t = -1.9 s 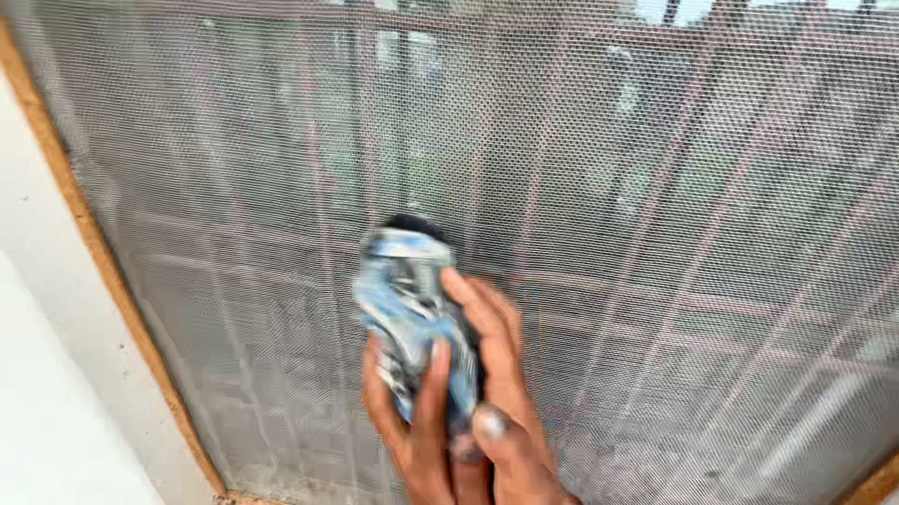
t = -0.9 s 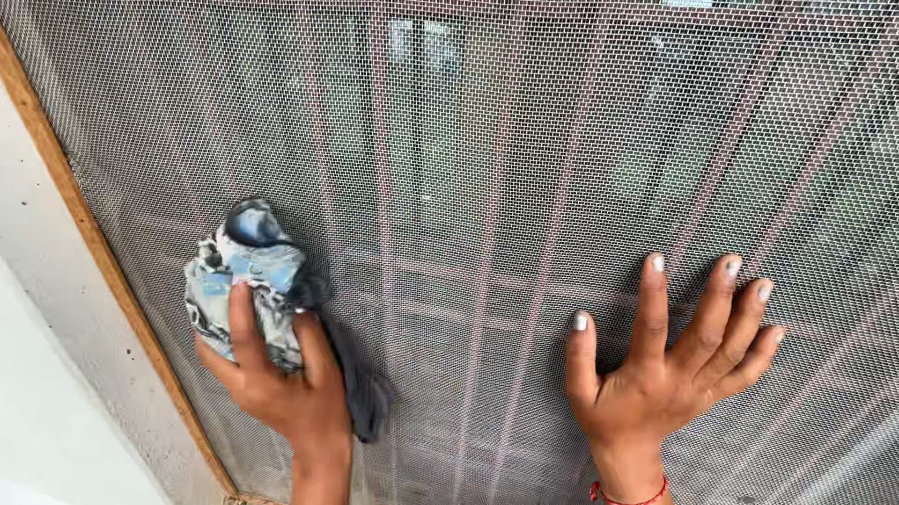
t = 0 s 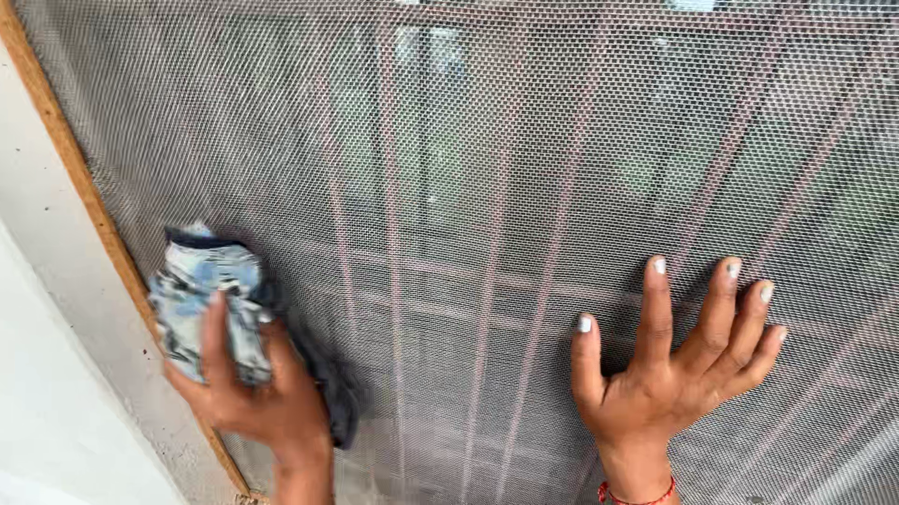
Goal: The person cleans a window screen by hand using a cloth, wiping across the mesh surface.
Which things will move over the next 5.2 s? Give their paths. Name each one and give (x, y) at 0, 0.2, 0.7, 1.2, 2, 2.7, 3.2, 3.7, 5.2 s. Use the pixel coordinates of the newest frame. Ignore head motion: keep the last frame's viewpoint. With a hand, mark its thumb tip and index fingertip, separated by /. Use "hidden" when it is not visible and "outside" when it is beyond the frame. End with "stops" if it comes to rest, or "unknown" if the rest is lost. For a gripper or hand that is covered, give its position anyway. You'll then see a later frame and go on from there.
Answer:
blue patterned cloth: (218, 306) (408, 319) (476, 320) (251, 293) (270, 286) (339, 297) (502, 330) (345, 304) (338, 312)
left hand: (271, 326)/(238, 312) (451, 352)/(444, 335) (501, 362)/(441, 319) (286, 304)/(194, 300) (309, 310)/(244, 303) (369, 321)/(310, 314) (493, 385)/(495, 344) (379, 326)/(322, 312) (373, 340)/(317, 326)
right hand: (591, 316)/(655, 263) (592, 316)/(654, 262) (587, 312)/(648, 264) (588, 317)/(645, 264) (587, 319)/(641, 269) (586, 324)/(640, 272) (587, 325)/(637, 275) (583, 326)/(634, 277) (570, 340)/(614, 291)

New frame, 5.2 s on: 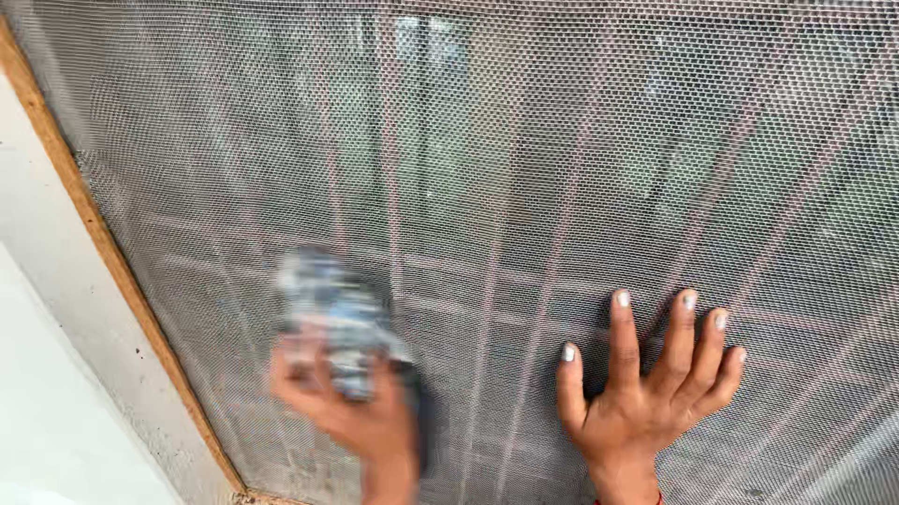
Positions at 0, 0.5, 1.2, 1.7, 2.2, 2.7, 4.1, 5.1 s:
blue patterned cloth: (337, 320) (264, 331) (303, 329) (547, 366) (309, 341) (328, 333) (415, 347) (287, 333)
left hand: (373, 346)/(315, 335) (290, 353)/(226, 337) (330, 354)/(273, 336) (515, 408)/(520, 376) (350, 358)/(288, 347) (357, 351)/(296, 330) (429, 381)/(403, 352) (325, 354)/(264, 340)
right hand: (574, 348)/(619, 297) (573, 345)/(618, 295) (567, 347)/(609, 297) (558, 366)/(613, 298) (567, 348)/(608, 299) (570, 347)/(614, 299) (565, 357)/(604, 306) (557, 355)/(596, 306)

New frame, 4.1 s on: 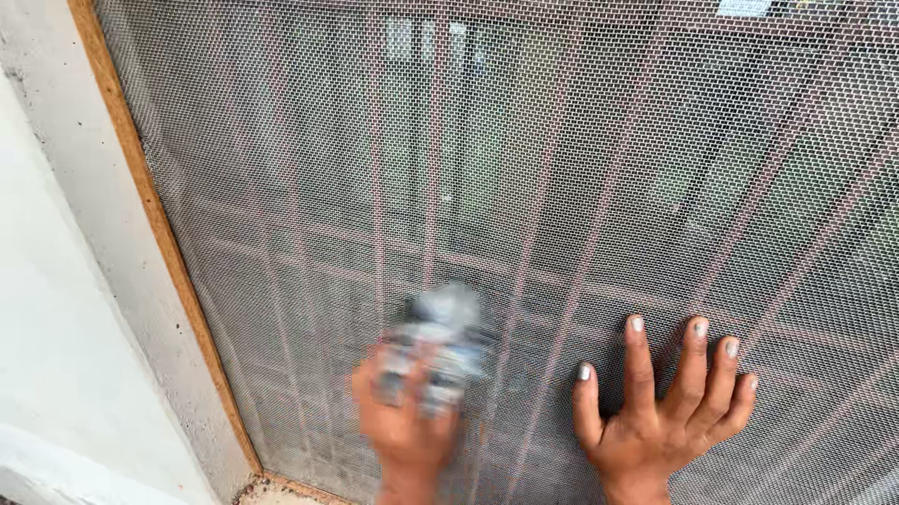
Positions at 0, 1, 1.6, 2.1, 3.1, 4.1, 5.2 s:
blue patterned cloth: (438, 345) (316, 321) (313, 309) (557, 374) (341, 320) (357, 318) (512, 356)
left hand: (449, 380)/(427, 349) (350, 344)/(294, 326) (345, 334)/(276, 317) (523, 407)/(548, 380) (365, 348)/(311, 328) (389, 340)/(328, 326) (489, 399)/(500, 357)
right hand: (589, 368)/(633, 321) (581, 365)/(625, 320) (588, 367)/(631, 321) (577, 381)/(635, 323) (587, 369)/(628, 322) (577, 370)/(618, 325) (578, 371)/(616, 327)

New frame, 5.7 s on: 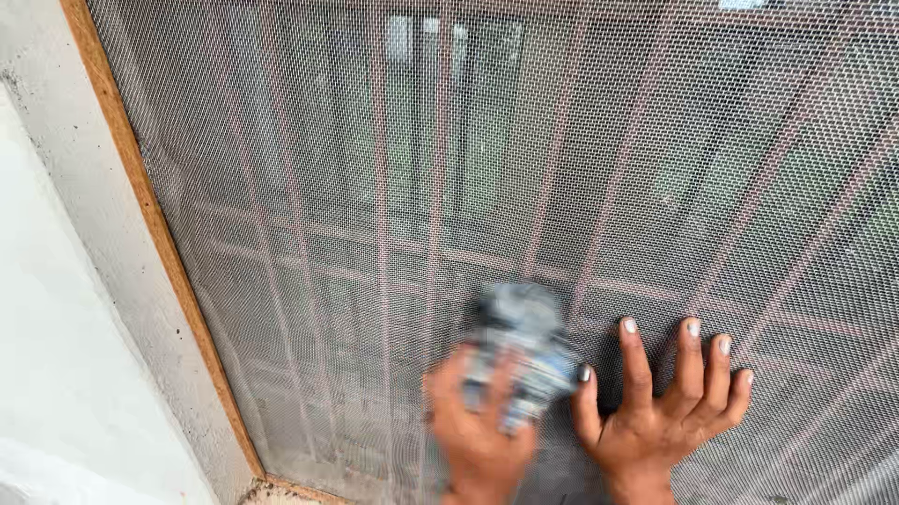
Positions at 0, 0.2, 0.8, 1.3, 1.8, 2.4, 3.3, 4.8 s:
blue patterned cloth: (520, 351) (552, 361) (492, 351) (305, 330) (467, 347) (306, 331) (456, 339) (463, 339)
left hand: (520, 405)/(509, 353) (522, 408)/(537, 364) (501, 396)/(481, 349) (334, 346)/(276, 327) (456, 388)/(455, 353) (342, 343)/(277, 327) (472, 385)/(447, 342) (480, 394)/(453, 339)
right hand: (589, 366)/(629, 323) (583, 383)/(628, 324) (586, 365)/(623, 325) (584, 366)/(621, 325) (584, 367)/(621, 327) (583, 370)/(618, 330) (581, 370)/(615, 328) (578, 377)/(614, 335)

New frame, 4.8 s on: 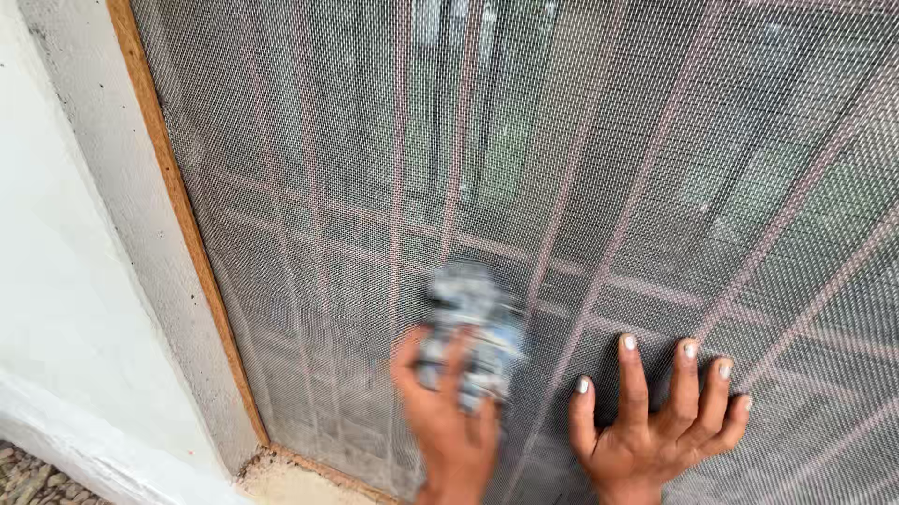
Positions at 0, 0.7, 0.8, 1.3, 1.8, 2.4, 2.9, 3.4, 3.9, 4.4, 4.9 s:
blue patterned cloth: (472, 331) (401, 334) (508, 357) (300, 331) (501, 355) (521, 361) (294, 323) (586, 360) (844, 375) (772, 346) (770, 314)
left hand: (485, 387)/(463, 330) (432, 375)/(389, 332) (508, 410)/(499, 356) (316, 341)/(266, 316) (486, 400)/(494, 355) (521, 428)/(512, 361) (317, 336)/(266, 313) (600, 427)/(571, 356) (858, 446)/(817, 416) unknown
right hand: (586, 379)/(627, 340) (587, 379)/(632, 342) (589, 380)/(631, 340) (587, 381)/(630, 344) (587, 377)/(628, 341) (588, 379)/(627, 342) (582, 393)/(615, 356) (608, 428)/(638, 394) (651, 362)/(739, 345) (651, 373)/(772, 360) (688, 350)/(790, 322)

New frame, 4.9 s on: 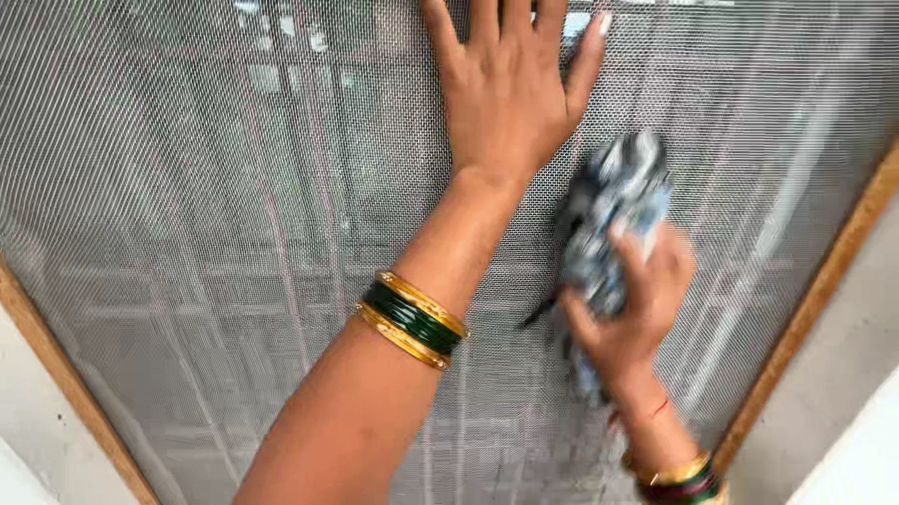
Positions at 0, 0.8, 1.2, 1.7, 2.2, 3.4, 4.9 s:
blue patterned cloth: (614, 231) (670, 176) (695, 62) (628, 237) (654, 227) (678, 168) (632, 293)
left hand: (600, 18)/outside (593, 42)/outside (587, 45)/outside (576, 47)/outside (568, 128)/(545, 43) (576, 146)/(556, 64) (571, 155)/(554, 71)
right hand: (575, 285)/(625, 230) (620, 220)/(684, 160) (651, 103)/(746, 21) (582, 277)/(639, 223) (595, 268)/(664, 219) (628, 223)/(694, 163) (593, 329)/(644, 280)

